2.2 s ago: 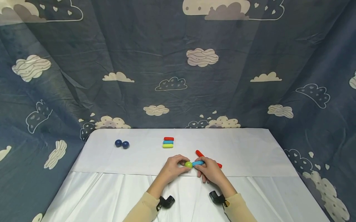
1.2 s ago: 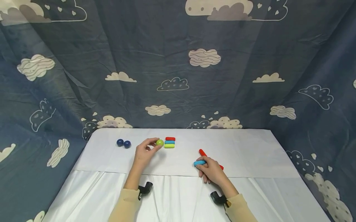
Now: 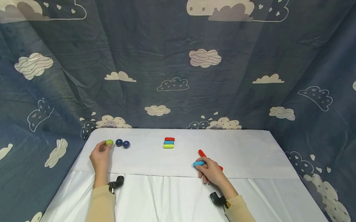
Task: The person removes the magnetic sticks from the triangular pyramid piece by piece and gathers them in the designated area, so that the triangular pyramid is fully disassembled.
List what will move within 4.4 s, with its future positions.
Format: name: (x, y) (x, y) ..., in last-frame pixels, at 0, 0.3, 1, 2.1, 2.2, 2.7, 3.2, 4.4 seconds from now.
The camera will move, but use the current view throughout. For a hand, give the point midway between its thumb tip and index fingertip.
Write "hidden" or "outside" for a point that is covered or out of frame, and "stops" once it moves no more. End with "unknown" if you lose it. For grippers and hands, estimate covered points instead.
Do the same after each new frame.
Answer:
red magnetic stick: (202, 154) (202, 154) (202, 154) (190, 160) (189, 161) (187, 164) (189, 167) (186, 165)
red magnetic stick: (220, 168) (221, 168) (220, 168) (206, 157) (205, 157) (201, 155) stops
light blue magnetic stick: (199, 163) (199, 164) (199, 164) (196, 170) (196, 170) (197, 173) (200, 173) (199, 176)
left hand: (114, 142) (116, 141) (113, 141) (186, 158) (189, 159) (191, 164) (193, 168) (189, 163)
right hand: (200, 163) (200, 164) (200, 164) (196, 169) (196, 170) (198, 163) (201, 161) (200, 164)

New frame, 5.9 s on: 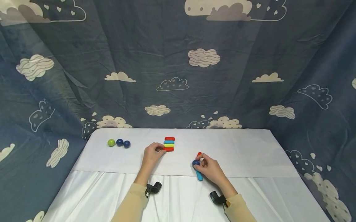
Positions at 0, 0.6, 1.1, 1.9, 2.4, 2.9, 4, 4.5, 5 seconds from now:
red magnetic stick: (199, 156) (197, 155) (187, 159) (184, 164) (185, 165) (185, 164) (172, 154) (168, 152) (167, 152)
light blue magnetic stick: (199, 175) (199, 174) (198, 176) (200, 168) (202, 166) stops
left hand: (171, 149) (174, 148) (188, 158) (188, 162) (189, 163) (189, 163) (175, 154) (171, 151) (171, 149)

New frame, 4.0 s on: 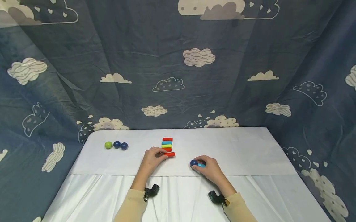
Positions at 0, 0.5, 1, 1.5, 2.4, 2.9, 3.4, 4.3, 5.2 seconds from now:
dark blue magnetic ball: (194, 163) (194, 163) (193, 163) (193, 160) (185, 163) (183, 161) (181, 159) (181, 158) (154, 142)
light blue magnetic stick: (201, 165) (201, 165) (201, 165) (201, 164) (195, 166) (193, 162) (192, 159) stops
left hand: (173, 154) (168, 151) (168, 149) (178, 153) (191, 162) (189, 160) (188, 158) (187, 157) (161, 142)

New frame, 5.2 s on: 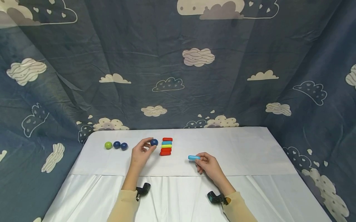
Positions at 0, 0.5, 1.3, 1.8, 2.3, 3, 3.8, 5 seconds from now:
dark blue magnetic ball: (154, 142) (123, 143) (114, 150) stops
light blue magnetic stick: (194, 158) (194, 158) (194, 158) (194, 158) (194, 158) (194, 158) (189, 160) (165, 157)
left hand: (161, 142) (130, 143) (120, 150) (119, 151) (119, 149) (167, 144) (190, 160) (167, 156)
right hand: (200, 158) (200, 158) (200, 158) (200, 157) (200, 158) (200, 158) (195, 160) (175, 156)

